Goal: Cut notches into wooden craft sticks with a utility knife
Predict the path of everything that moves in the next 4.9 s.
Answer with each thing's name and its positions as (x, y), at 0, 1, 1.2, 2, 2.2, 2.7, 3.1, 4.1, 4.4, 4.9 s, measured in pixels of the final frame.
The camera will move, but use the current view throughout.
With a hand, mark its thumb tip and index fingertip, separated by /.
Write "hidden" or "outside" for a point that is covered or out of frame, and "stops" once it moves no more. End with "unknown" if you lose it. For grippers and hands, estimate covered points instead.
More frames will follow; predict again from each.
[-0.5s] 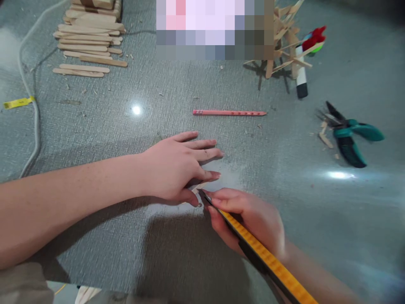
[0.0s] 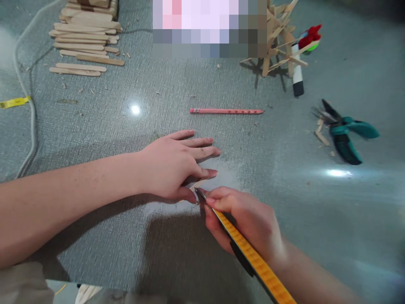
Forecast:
yellow and black utility knife: (246, 248) (251, 247) (252, 248) (338, 237) (345, 235) (339, 235) (348, 235) (270, 245) (265, 243) (254, 242)
wooden craft stick: (193, 187) (193, 187) (193, 186) (194, 190) (201, 193) (210, 167) (200, 179) (194, 186) stops
left hand: (196, 202)/(214, 179) (196, 203)/(214, 179) (195, 203)/(214, 179) (204, 176)/(211, 175) (203, 177)/(199, 177) (202, 177)/(195, 174) (190, 185)/(221, 171) (193, 199)/(219, 177) stops
right hand: (207, 210)/(209, 219) (211, 207)/(208, 213) (210, 207)/(208, 213) (254, 185)/(258, 184) (262, 182)/(267, 180) (254, 181)/(257, 178) (260, 182)/(262, 181) (213, 201)/(212, 201) (213, 201)/(211, 201) (212, 203)/(208, 205)

